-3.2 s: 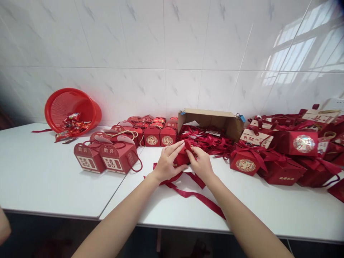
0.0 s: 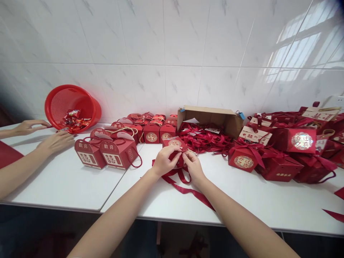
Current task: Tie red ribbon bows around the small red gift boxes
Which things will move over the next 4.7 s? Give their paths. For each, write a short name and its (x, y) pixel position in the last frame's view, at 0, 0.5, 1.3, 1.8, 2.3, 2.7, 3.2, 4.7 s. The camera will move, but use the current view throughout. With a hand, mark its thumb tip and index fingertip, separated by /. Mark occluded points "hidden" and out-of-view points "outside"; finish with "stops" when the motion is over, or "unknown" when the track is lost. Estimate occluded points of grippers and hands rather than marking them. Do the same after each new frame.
red satin ribbon: (182, 174) (182, 175) (184, 173) (183, 173) (183, 173) (182, 172) (177, 164) (191, 167)
left hand: (179, 154)/(182, 152) (180, 155)/(185, 151) (181, 155)/(186, 151) (180, 152)/(182, 145) (178, 157)/(178, 143) (177, 153)/(179, 152) (173, 152)/(177, 151) (172, 152)/(176, 152)
right hand: (183, 154)/(181, 157) (182, 154)/(181, 158) (187, 149)/(183, 158) (187, 151)/(181, 156) (182, 154)/(182, 160) (186, 152)/(184, 154) (195, 147)/(192, 152) (222, 189)/(222, 197)

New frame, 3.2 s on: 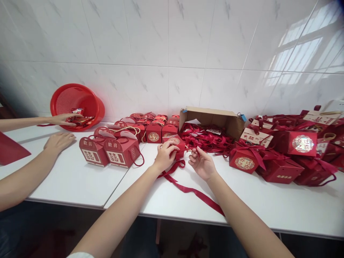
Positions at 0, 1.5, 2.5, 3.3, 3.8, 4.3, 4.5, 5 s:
small red gift box with gold emblem and rope handles: (175, 148) (173, 147) (174, 146) (175, 148) (175, 148) (175, 148) (175, 148) (173, 139)
red satin ribbon: (180, 163) (194, 166) (184, 164) (165, 160) (168, 153) (171, 159) (172, 160) (168, 121)
left hand: (175, 151)/(179, 151) (174, 151)/(179, 151) (182, 157)/(187, 155) (159, 141)/(161, 139) (158, 139)/(160, 134) (158, 139)/(160, 134) (158, 138)/(159, 134) (162, 100)/(159, 101)
right hand: (197, 147)/(195, 152) (224, 188)/(224, 196) (188, 152)/(185, 157) (173, 177)/(165, 170) (170, 179)/(163, 169) (175, 177)/(167, 177) (175, 174)/(171, 175) (195, 115)/(195, 119)

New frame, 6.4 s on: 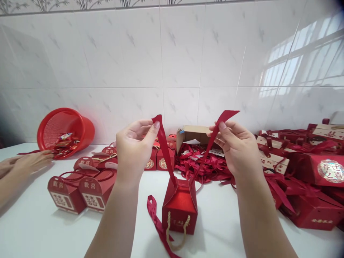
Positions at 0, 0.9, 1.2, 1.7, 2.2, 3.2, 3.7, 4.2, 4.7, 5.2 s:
small red gift box with gold emblem and rope handles: (180, 206) (184, 209) (184, 209) (184, 209) (184, 209) (184, 209) (185, 219) (188, 227) (188, 239) outside
red satin ribbon: (167, 156) (174, 152) (188, 142) (176, 160) (174, 161) (189, 166) (194, 196) (186, 195) (187, 204) (194, 204)
left hand: (160, 124)/(156, 123) (181, 132)/(178, 131) (193, 142)/(183, 127) (185, 143)/(181, 134) (186, 141)/(181, 137) (161, 155)/(164, 149) (128, 196)/(138, 192) (178, 200)/(171, 192) (173, 201)/(159, 206) (179, 204)/(174, 195)
right hand: (220, 124)/(219, 125) (205, 132)/(202, 130) (195, 144)/(187, 139) (195, 147)/(185, 148) (197, 153)/(181, 158) (224, 158)/(218, 158) (259, 206)/(267, 219) (198, 197)/(202, 199) (197, 197)/(213, 211) (216, 214)/(205, 196)

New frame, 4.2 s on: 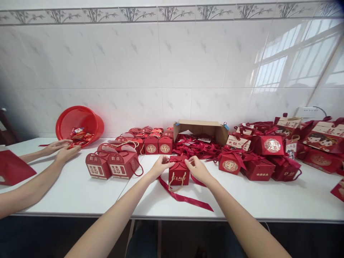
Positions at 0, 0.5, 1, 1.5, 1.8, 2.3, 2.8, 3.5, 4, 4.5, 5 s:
small red gift box with gold emblem and rope handles: (179, 171) (179, 174) (181, 181) stops
left hand: (174, 162)/(169, 160) (171, 161)/(162, 167) (174, 161)/(171, 158) (184, 157)/(180, 156) (181, 157)/(179, 154) (174, 162)/(168, 169) (184, 151)/(182, 154) (180, 162)/(177, 162) (182, 168)/(178, 164) (179, 166)/(176, 160) (180, 164)/(178, 157)
right hand: (186, 160)/(189, 162) (185, 160)/(194, 167) (192, 160)/(188, 156) (180, 161)/(178, 161) (180, 161)/(179, 162) (182, 161)/(181, 162) (181, 164)/(179, 165) (181, 161)/(183, 169) (181, 163)/(183, 162) (180, 166)/(180, 165) (181, 165)/(181, 169)

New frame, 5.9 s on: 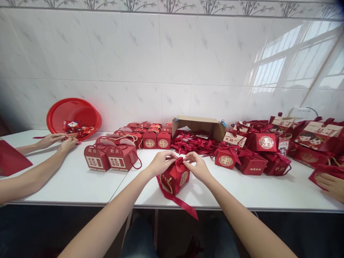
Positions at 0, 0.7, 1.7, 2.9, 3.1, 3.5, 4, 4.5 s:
red satin ribbon: (179, 162) (175, 164) (172, 168) (173, 169) (174, 166) (175, 166) (178, 163) (180, 162)
left hand: (176, 159)/(178, 161) (173, 159)/(176, 154) (169, 158)/(172, 159) (178, 161)/(177, 163) (179, 158)/(177, 162) (182, 162)/(177, 164) (181, 158)/(170, 163) (182, 164)/(173, 164)
right hand: (184, 161)/(185, 157) (182, 163)/(176, 159) (182, 168)/(172, 168) (181, 167)/(173, 169) (181, 158)/(179, 153) (177, 158)/(180, 152) (180, 160)/(185, 154) (185, 158)/(191, 154)

